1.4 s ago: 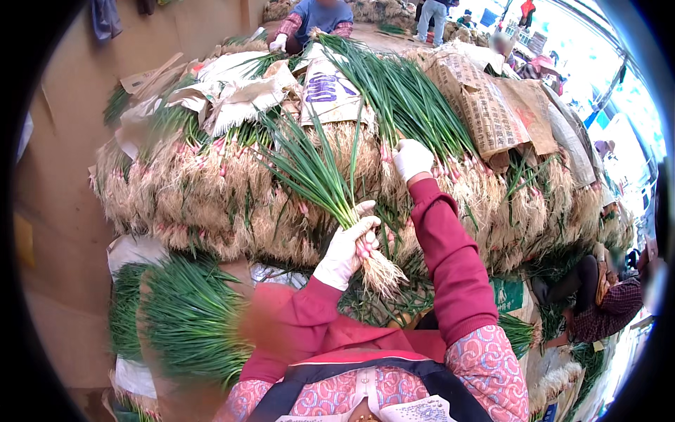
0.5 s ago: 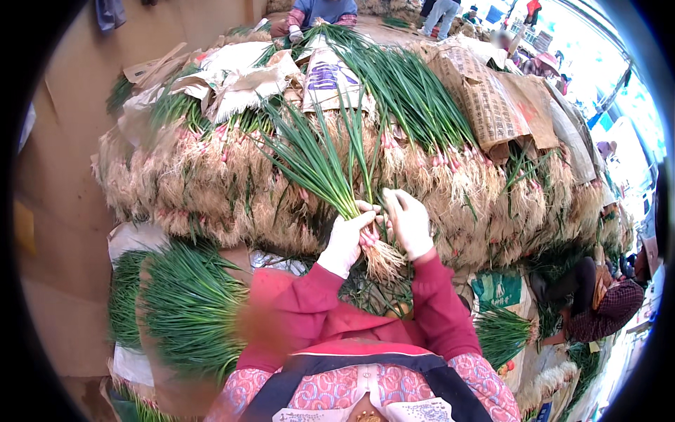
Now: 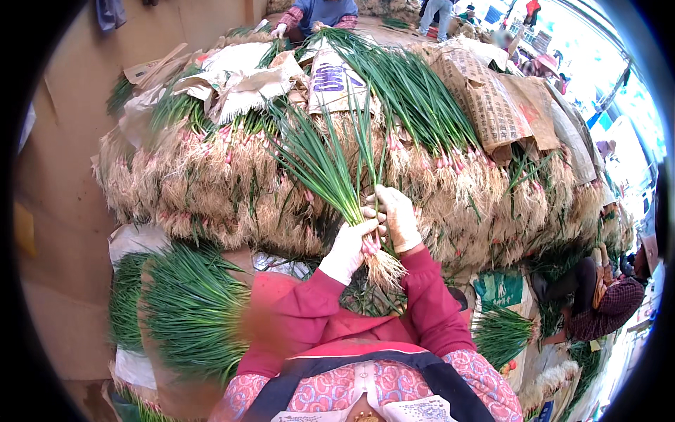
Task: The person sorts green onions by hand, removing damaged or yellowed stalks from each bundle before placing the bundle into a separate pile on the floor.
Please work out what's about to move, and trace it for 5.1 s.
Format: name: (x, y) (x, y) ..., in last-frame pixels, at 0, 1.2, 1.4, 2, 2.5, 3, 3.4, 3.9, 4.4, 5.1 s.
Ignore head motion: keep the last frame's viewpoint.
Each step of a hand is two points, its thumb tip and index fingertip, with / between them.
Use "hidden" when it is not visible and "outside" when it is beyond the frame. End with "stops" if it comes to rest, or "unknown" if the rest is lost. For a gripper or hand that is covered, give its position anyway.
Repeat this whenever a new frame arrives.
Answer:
bunch of green onions: (344, 200) (351, 201) (356, 201) (356, 199) (357, 194) (365, 198) (366, 201) (364, 201) (364, 200) (361, 197)
left hand: (373, 220)/(371, 212) (373, 215)/(377, 216) (378, 219)/(382, 222) (381, 217)/(381, 219) (383, 210)/(385, 198) (390, 208)/(393, 212) (388, 217)/(392, 221) (388, 219)/(393, 220) (387, 217)/(393, 222) (389, 217)/(390, 209)
right hand: (381, 184)/(375, 197) (385, 191)/(377, 205) (399, 183)/(396, 200) (393, 200)/(395, 210) (454, 172)/(459, 173) (398, 230)/(397, 227) (397, 202)/(390, 207) (387, 198)/(384, 207) (413, 180)/(414, 191) (443, 154)/(449, 156)

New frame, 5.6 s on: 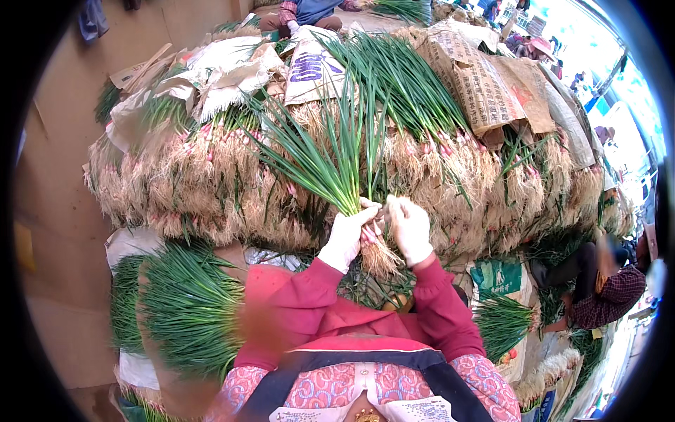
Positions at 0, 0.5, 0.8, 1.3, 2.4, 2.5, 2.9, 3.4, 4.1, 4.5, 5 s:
bunch of green onions: (344, 194) (343, 192) (340, 190) (338, 189) (354, 196) (349, 195) (326, 190) (312, 183) (322, 182) (319, 181) (328, 185)
single green onion: hidden hidden hidden hidden hidden hidden hidden (368, 109) (330, 95) stops
left hand: (374, 208)/(373, 205) (370, 213)/(368, 207) (366, 204)/(369, 187) (363, 206)/(367, 188) (379, 218)/(381, 212) (375, 218)/(375, 212) (357, 211)/(354, 199) (334, 205)/(339, 174) (354, 202)/(359, 185) (351, 203)/(355, 184) (359, 203)/(363, 188)
right hand: (387, 204)/(387, 207) (370, 216)/(367, 218) (444, 139)/(448, 137) (415, 154)/(416, 156) (383, 193)/(382, 204) (378, 193)/(378, 200) (385, 189)/(389, 189) (368, 132)/(369, 126) (410, 137)/(417, 138) (410, 123)/(411, 127) (459, 135)/(451, 138)

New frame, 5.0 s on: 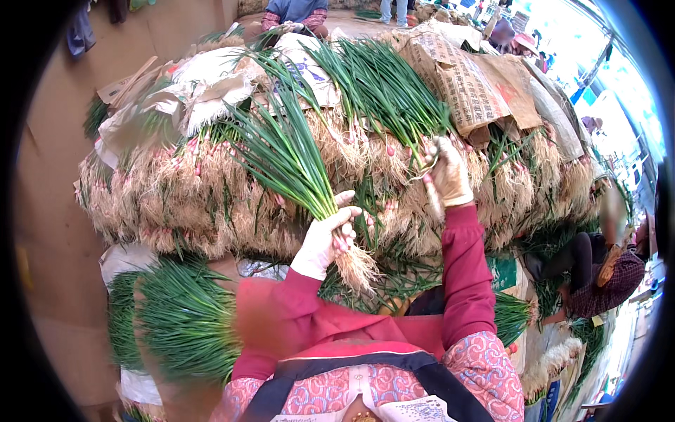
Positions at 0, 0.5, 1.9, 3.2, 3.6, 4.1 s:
bunch of green onions: (315, 195) (330, 204) (344, 197) (339, 201) (333, 197) (325, 193)
left hand: (347, 211)/(350, 196) (362, 222)/(365, 206) (374, 225)/(377, 209) (368, 222)/(366, 218) (360, 215)/(361, 196) (352, 215)/(354, 192)
right hand: (444, 138)/(436, 141) (394, 167)/(390, 169) (425, 157)/(425, 151) (380, 198)/(376, 209) (406, 160)/(411, 156) (360, 156)/(370, 146)

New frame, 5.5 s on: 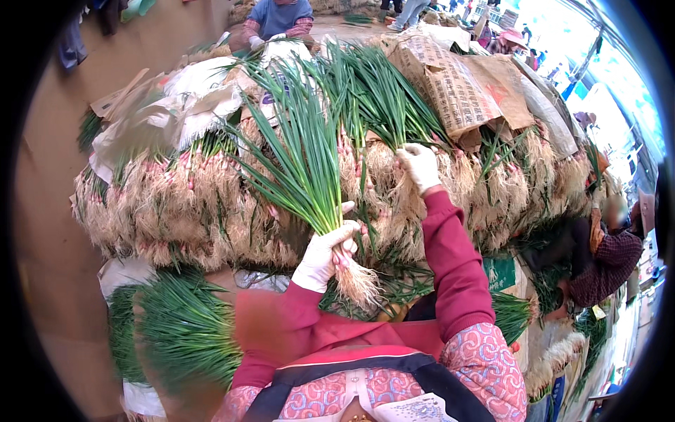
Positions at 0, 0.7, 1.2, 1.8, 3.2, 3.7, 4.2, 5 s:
left hand: (350, 228)/(350, 205) (357, 228)/(358, 222) (356, 231)/(356, 224) (351, 225)/(354, 207) (339, 222)/(343, 206) (342, 223)/(344, 208) (354, 229)/(353, 222) (352, 226)/(355, 209)
right hand: (401, 150)/(401, 149) (364, 211)/(359, 209) (360, 205)/(353, 211) (407, 153)/(414, 153) (410, 163)/(409, 161) (384, 177)/(382, 178) (354, 201)/(353, 208) (415, 168)/(418, 168)

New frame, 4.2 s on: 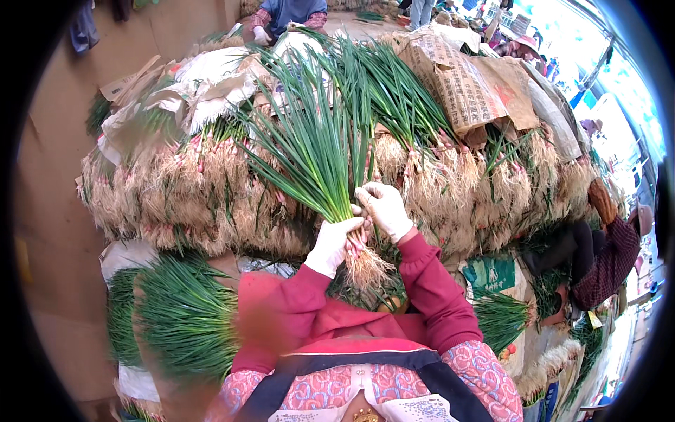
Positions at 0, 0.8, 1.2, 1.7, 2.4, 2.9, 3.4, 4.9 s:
left hand: (358, 218)/(357, 211) (357, 214)/(360, 198) (358, 219)/(359, 211) (359, 220)/(358, 211) (354, 221)/(356, 206) (363, 230)/(364, 224) (363, 224)/(365, 221) (347, 211)/(351, 198)
right hand: (360, 190)/(358, 198) (420, 162)/(423, 163) (373, 221)/(371, 213) (362, 191)/(354, 194) (380, 204)/(382, 201) (369, 199)/(371, 204) (377, 213)/(381, 222) (404, 155)/(402, 153)

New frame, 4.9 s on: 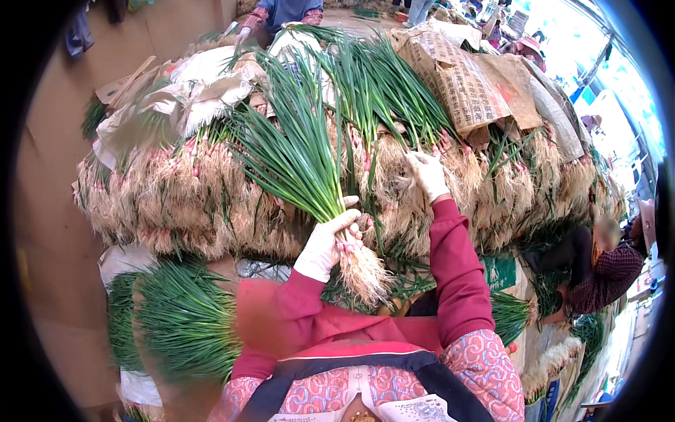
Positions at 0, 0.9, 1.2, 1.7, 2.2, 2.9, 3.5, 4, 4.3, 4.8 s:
right hand: (405, 155)/(402, 153) (380, 156)/(380, 159) (398, 145)/(401, 144) (422, 134)/(418, 138) (376, 197)/(374, 195) (352, 180)/(343, 182) (410, 154)/(411, 154) (388, 161)/(386, 156) (400, 143)/(403, 143) (392, 146)/(391, 152)

